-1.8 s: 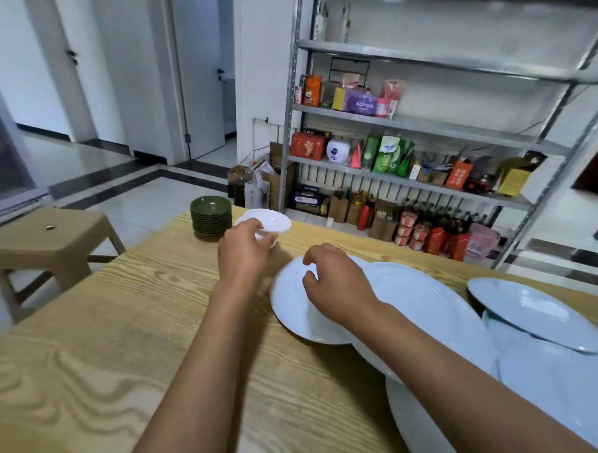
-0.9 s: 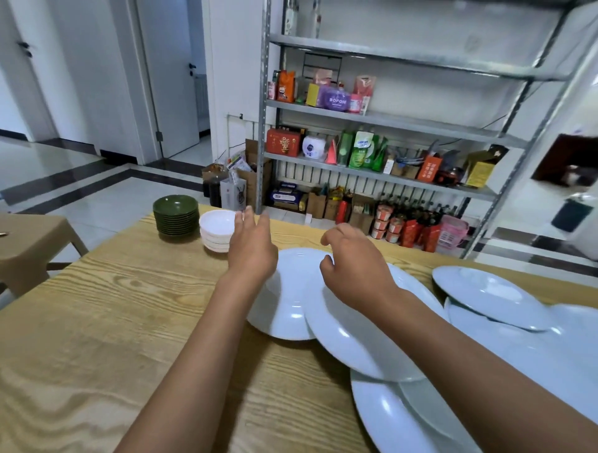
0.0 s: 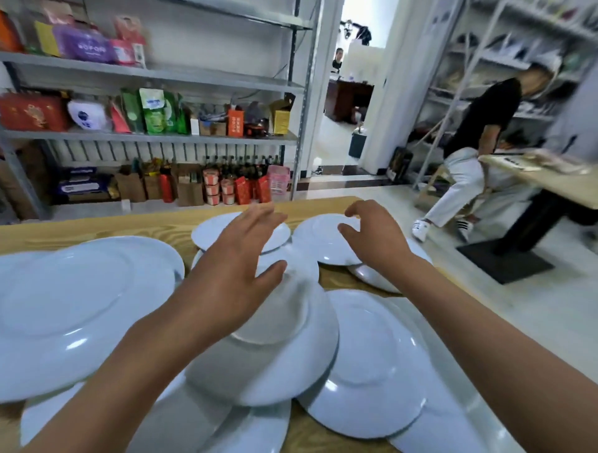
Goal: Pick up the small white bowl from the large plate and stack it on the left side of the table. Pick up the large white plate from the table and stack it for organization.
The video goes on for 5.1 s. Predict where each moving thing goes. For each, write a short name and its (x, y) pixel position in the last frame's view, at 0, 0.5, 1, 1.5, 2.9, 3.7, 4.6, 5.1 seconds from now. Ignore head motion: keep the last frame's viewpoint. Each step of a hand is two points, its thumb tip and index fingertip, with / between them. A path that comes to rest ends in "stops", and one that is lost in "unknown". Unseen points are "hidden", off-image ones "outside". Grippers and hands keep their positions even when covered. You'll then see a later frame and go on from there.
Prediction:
small white bowl: hidden (373, 231) (371, 230) (317, 201) outside outside stops
left hand: (288, 259)/(292, 207) (324, 296)/(335, 243) (307, 288)/(318, 244) (277, 257)/(279, 227) outside outside (222, 400)/(242, 355) (225, 401)/(244, 364)
right hand: (341, 223)/(346, 213) (355, 232)/(388, 230) (360, 231)/(385, 236) (307, 207)/(330, 208) outside outside (332, 384)/(325, 396) (305, 385)/(292, 383)

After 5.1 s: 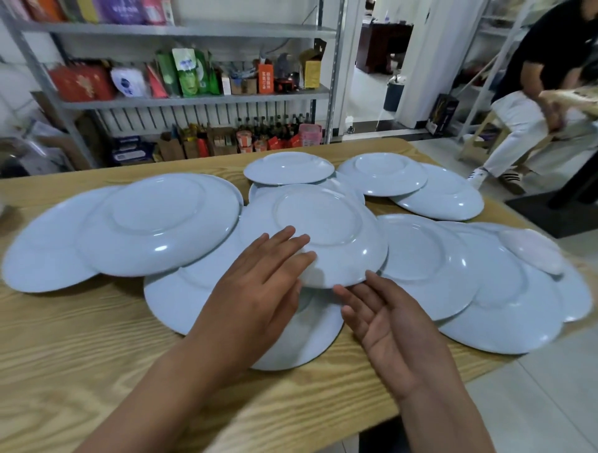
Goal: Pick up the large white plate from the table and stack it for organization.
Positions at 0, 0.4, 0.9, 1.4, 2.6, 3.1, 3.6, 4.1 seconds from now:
large white plate: (313, 232) (327, 230) (317, 168) outside outside outside stops
large white plate: (157, 222) (157, 222) (157, 222) (157, 222) (157, 222) (157, 222) (157, 222) (100, 218)
left hand: (295, 278)/(308, 252) (296, 271)/(304, 238) (205, 216)/(211, 156) unknown
right hand: (360, 270)/(349, 271) (354, 253)/(345, 246) (336, 203)/(325, 190) outside outside (2, 292)/outside (93, 249)/(67, 267) (51, 252)/(38, 296)

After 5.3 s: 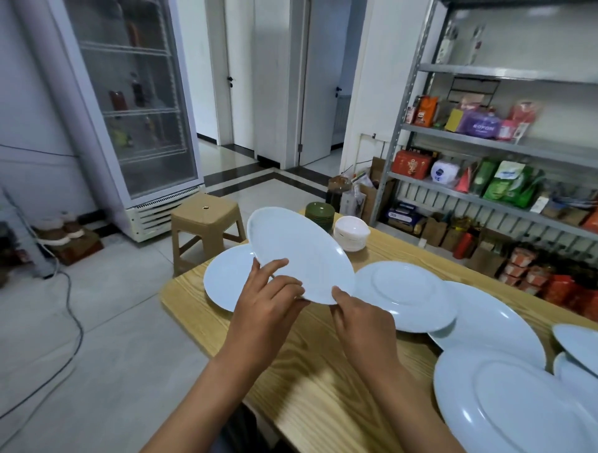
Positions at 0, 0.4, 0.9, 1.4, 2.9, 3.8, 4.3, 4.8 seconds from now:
large white plate: (299, 254) (260, 276) (250, 280) (215, 296) stops
large white plate: (404, 294) (404, 294) (404, 294) (411, 293) (351, 263) (263, 256) (260, 266) (252, 266)
left hand: (304, 296)/(298, 293) (262, 317)/(260, 310) (261, 327)/(259, 318) (328, 323)/(333, 298) (336, 318)/(343, 289) (268, 283)/(265, 268) (262, 302)/(265, 288) (310, 289)/(306, 263)
right hand: (338, 307)/(334, 295) (341, 317)/(341, 322) (365, 331)/(379, 324) (395, 312)/(396, 315) (379, 324)/(368, 297) (333, 322)/(340, 296) (330, 322)/(331, 305) (351, 318)/(356, 292)

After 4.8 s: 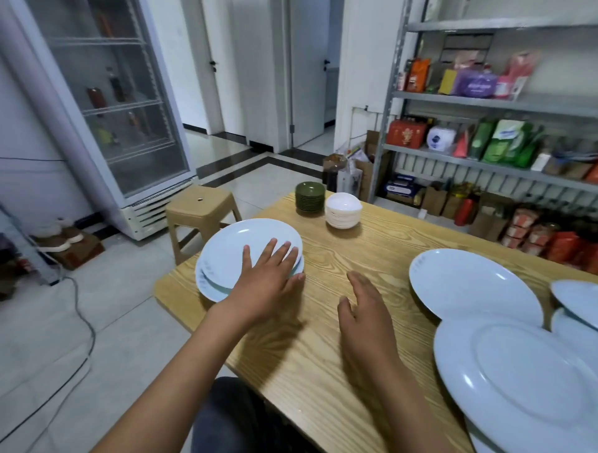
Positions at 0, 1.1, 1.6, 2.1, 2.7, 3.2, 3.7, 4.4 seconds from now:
large white plate: (519, 378) (546, 399) (553, 386) (461, 273) (296, 232) (260, 266) (252, 267) (278, 275)
left hand: (301, 271)/(295, 244) (501, 397)/(485, 338) (477, 383)/(474, 333) (412, 283)/(422, 218) (284, 279)/(277, 273) (258, 311)/(255, 297) (251, 317)/(246, 293) (387, 325)/(386, 302)
right hand: (344, 296)/(348, 269) outside outside (484, 280)/(470, 283) (325, 277)/(321, 256) (336, 318)/(340, 301) (352, 315)/(347, 304) (449, 303)/(407, 300)

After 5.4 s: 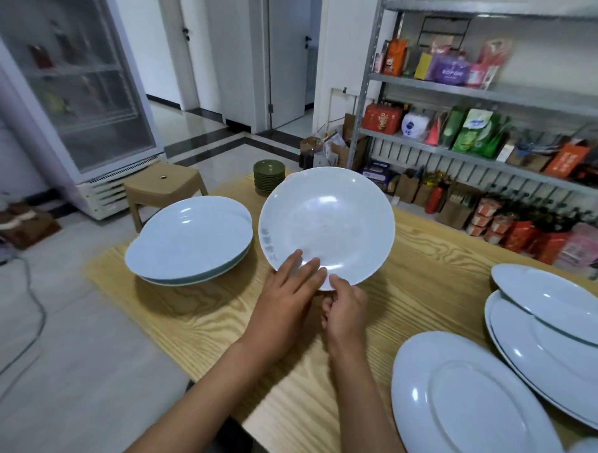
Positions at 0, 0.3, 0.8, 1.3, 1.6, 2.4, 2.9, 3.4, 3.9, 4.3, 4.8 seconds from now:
large white plate: (327, 228) (300, 225) (180, 179) (187, 212) (184, 217) (211, 221) stops
medium white plate: (472, 402) (472, 402) (472, 402) (472, 402) (472, 402) (472, 402) (498, 439) (474, 408) (388, 248) (363, 272) (355, 284)
left hand: (308, 292)/(322, 269) (291, 286)/(296, 269) (192, 222)/(198, 216) (197, 240)/(201, 233) (202, 239)/(187, 260) (410, 351)/(408, 330) (436, 395)/(430, 357) (402, 355)/(412, 334) (345, 283)/(360, 228) (337, 300)/(346, 297) (343, 330)/(334, 319)
right hand: (330, 278)/(327, 292) (313, 271)/(302, 283) (279, 287)/(274, 289) (268, 292)/(278, 272) (266, 292)/(275, 272) (474, 433)/(476, 416) outside outside/(500, 426) (394, 308)/(385, 290) (379, 329)/(365, 306) (501, 439)/(497, 428)

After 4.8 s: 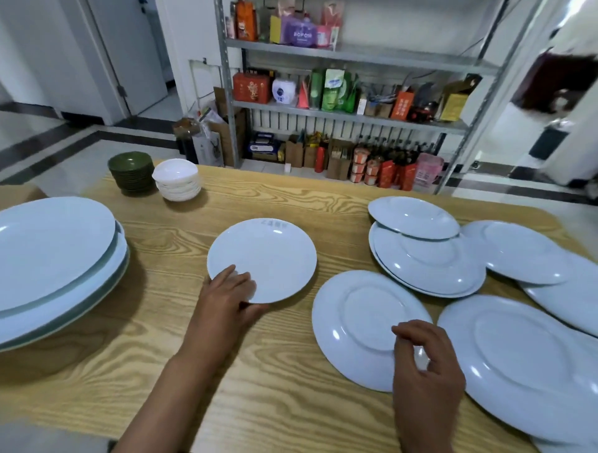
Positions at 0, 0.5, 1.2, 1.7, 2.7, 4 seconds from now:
medium white plate: (371, 327) (371, 327) (385, 343) (363, 261) (267, 269) (297, 249)
left hand: (261, 307)/(250, 300) (349, 338)/(349, 315) (344, 346)/(340, 330) (315, 288)/(312, 233) (256, 311)/(267, 296) (416, 208)/(419, 193)
right hand: (398, 337)/(392, 332) (453, 396)/(453, 371) (420, 357)/(407, 348) (376, 317)/(369, 306) (342, 304)/(354, 274) (450, 200)/(454, 207)

